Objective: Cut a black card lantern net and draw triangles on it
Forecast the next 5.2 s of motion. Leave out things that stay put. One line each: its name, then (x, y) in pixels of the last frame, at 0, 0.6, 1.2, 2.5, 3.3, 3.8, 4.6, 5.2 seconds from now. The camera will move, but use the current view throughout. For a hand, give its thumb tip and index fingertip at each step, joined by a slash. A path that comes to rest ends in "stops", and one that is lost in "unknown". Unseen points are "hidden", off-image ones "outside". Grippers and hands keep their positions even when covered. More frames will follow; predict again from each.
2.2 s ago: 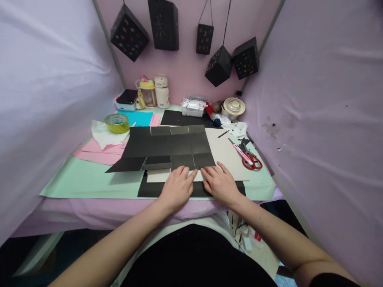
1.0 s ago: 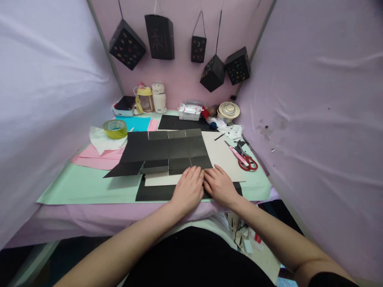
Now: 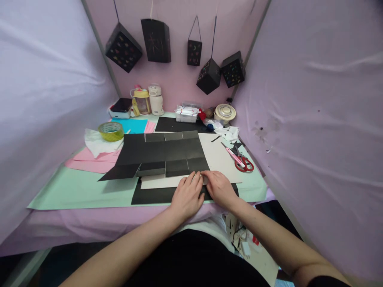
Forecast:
left hand: (203, 192)/(203, 177) (203, 192)/(204, 178) (207, 198)/(204, 179) (194, 191)/(189, 174) (198, 191)/(195, 179) (196, 188)/(196, 178) (202, 189)/(199, 177) (195, 182)/(195, 179)
right hand: (211, 183)/(201, 174) (210, 180)/(206, 172) (209, 182)/(202, 173) (203, 184)/(198, 173) (200, 181)/(196, 178) (209, 177)/(205, 177) stops

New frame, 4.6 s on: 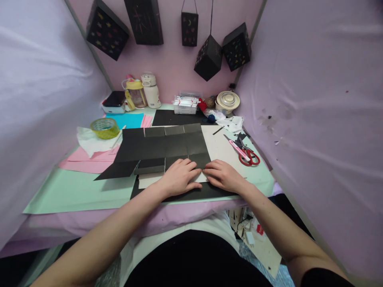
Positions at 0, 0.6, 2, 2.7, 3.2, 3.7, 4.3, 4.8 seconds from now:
pink craft knife: (237, 148) (237, 148) (238, 145) (227, 169) (225, 171) (222, 174) (218, 174) (218, 174)
left hand: (203, 187)/(200, 174) (195, 180)/(195, 177) (193, 175)/(196, 171) (208, 193)/(207, 171) (210, 196)/(209, 170) (209, 197)/(208, 171) (204, 182)/(209, 168) (195, 170)/(210, 169)
right hand: (207, 177)/(201, 174) (209, 177)/(202, 174) (243, 149)/(241, 143) (238, 170)/(230, 169) (241, 176)/(226, 171) (237, 179)/(224, 173) (231, 179)/(219, 173) (231, 180)/(218, 174)

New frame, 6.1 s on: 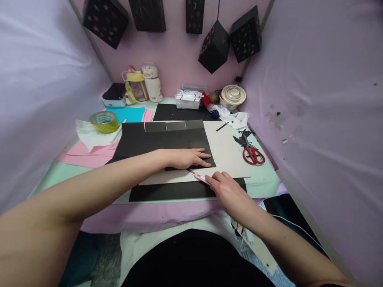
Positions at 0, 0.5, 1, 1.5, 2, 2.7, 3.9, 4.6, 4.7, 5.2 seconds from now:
black card lantern net: (163, 145) (165, 144) (165, 146) (166, 147) (166, 147) (167, 148) stops
pink craft knife: (200, 178) (234, 155) (210, 153) (245, 134) (206, 170) (204, 176) (202, 175) (200, 177) (200, 178) (186, 179)
thin black card strip: hidden (206, 165) (204, 167) (230, 141) (233, 146) stops
left hand: (195, 162)/(210, 167) (197, 163)/(212, 161) (183, 161)/(184, 157) (183, 168)/(181, 170) (183, 167)/(183, 169) (183, 167)/(184, 168) (185, 169)/(200, 164) (174, 172)/(196, 171) (174, 172)/(196, 170) (179, 171)/(196, 171)
right hand: (214, 184)/(202, 180) (232, 165)/(230, 162) (215, 162)/(214, 161) (238, 142)/(242, 137) (214, 178)/(207, 168) (218, 183)/(204, 174) (214, 181)/(199, 173) (214, 184)/(199, 174) (213, 184)/(198, 175) (200, 187)/(185, 179)

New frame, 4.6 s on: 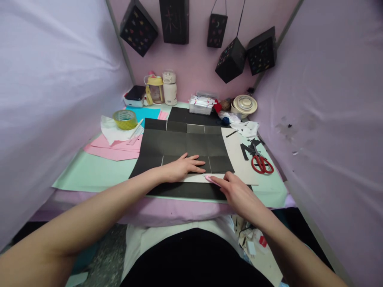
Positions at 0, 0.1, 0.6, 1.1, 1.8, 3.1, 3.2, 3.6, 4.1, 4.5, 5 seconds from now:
black card lantern net: (183, 147) (183, 148) (184, 147) (184, 146) (184, 147) (184, 150) (184, 149) (189, 151) stops
pink craft knife: (209, 179) (210, 179) (197, 179) (198, 182) (217, 156) (200, 194) (214, 183) (286, 138) (208, 170) (206, 178) (205, 181)
thin black card strip: hidden hidden hidden hidden (202, 172) (191, 186) (194, 185) (266, 152) hidden hidden hidden
left hand: (185, 171)/(206, 172) (185, 170)/(205, 172) (190, 170)/(206, 172) (189, 170)/(205, 172) (199, 175)/(197, 170) (176, 172)/(180, 168) (176, 172)/(179, 168) (185, 171)/(186, 170) (192, 174)/(193, 176) (188, 173)/(186, 173) (188, 173)/(195, 170)
right hand: (223, 186)/(209, 176) (222, 186)/(208, 176) (209, 187)/(196, 178) (210, 193)/(195, 180) (214, 168)/(215, 167) (203, 185)/(203, 192) (205, 181)/(209, 188) (272, 146)/(275, 149) (218, 175)/(213, 170) (217, 182)/(210, 176) (216, 185)/(209, 180)

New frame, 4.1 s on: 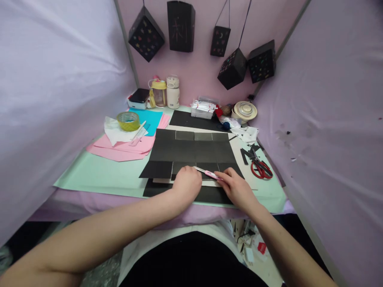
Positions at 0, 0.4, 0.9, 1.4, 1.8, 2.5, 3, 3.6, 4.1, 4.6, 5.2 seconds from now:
pink craft knife: (209, 174) (206, 182) (200, 184) (188, 188) (176, 188) (198, 187) (179, 167) (181, 158) (266, 139) (256, 146) (255, 152)
thin black card strip: hidden hidden hidden hidden hidden (181, 177) (179, 176) (182, 165) hidden hidden hidden
left hand: (193, 178)/(194, 179) (190, 176)/(187, 176) (189, 176)/(195, 173) (189, 177)/(195, 173) (188, 177)/(195, 173) (187, 171)/(193, 167) (174, 143)/(177, 143) (138, 133)/(139, 133) (154, 140)/(148, 136) (159, 145)/(151, 136) (160, 148)/(156, 137)
right hand: (219, 179)/(214, 174) (218, 186)/(211, 180) (216, 189)/(209, 184) (201, 194)/(195, 189) (187, 196)/(185, 191) (224, 188)/(223, 194) (189, 175)/(188, 175) (192, 169)/(196, 169) (261, 145)/(261, 145) (258, 151)/(262, 148) (258, 167)/(264, 169)

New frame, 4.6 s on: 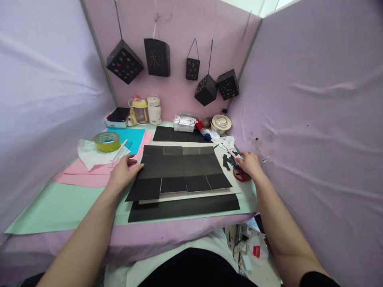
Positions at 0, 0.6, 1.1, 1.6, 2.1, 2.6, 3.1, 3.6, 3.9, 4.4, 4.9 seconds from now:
black card lantern net: (180, 170) (176, 169) (172, 167) (169, 167) (171, 169) (170, 170) (171, 164) (173, 147) (176, 141) (191, 149) (182, 152)
red-handled scissors: (239, 171) (238, 171) (239, 172) (239, 172) (240, 172) (241, 172) (229, 167) (240, 160) (231, 161) (238, 163) (232, 164)
left hand: (144, 164)/(135, 155) (145, 167)/(140, 156) (134, 161)/(133, 148) (132, 160)/(132, 152) (135, 164)/(133, 155) (133, 162)/(131, 154) (133, 161)/(128, 151) (115, 151)/(123, 151) (175, 191)/(182, 182) (179, 169)/(188, 164) (186, 171)/(184, 159)
right hand: (237, 157)/(240, 154) (240, 172)/(245, 173) (237, 172)/(243, 172) unknown

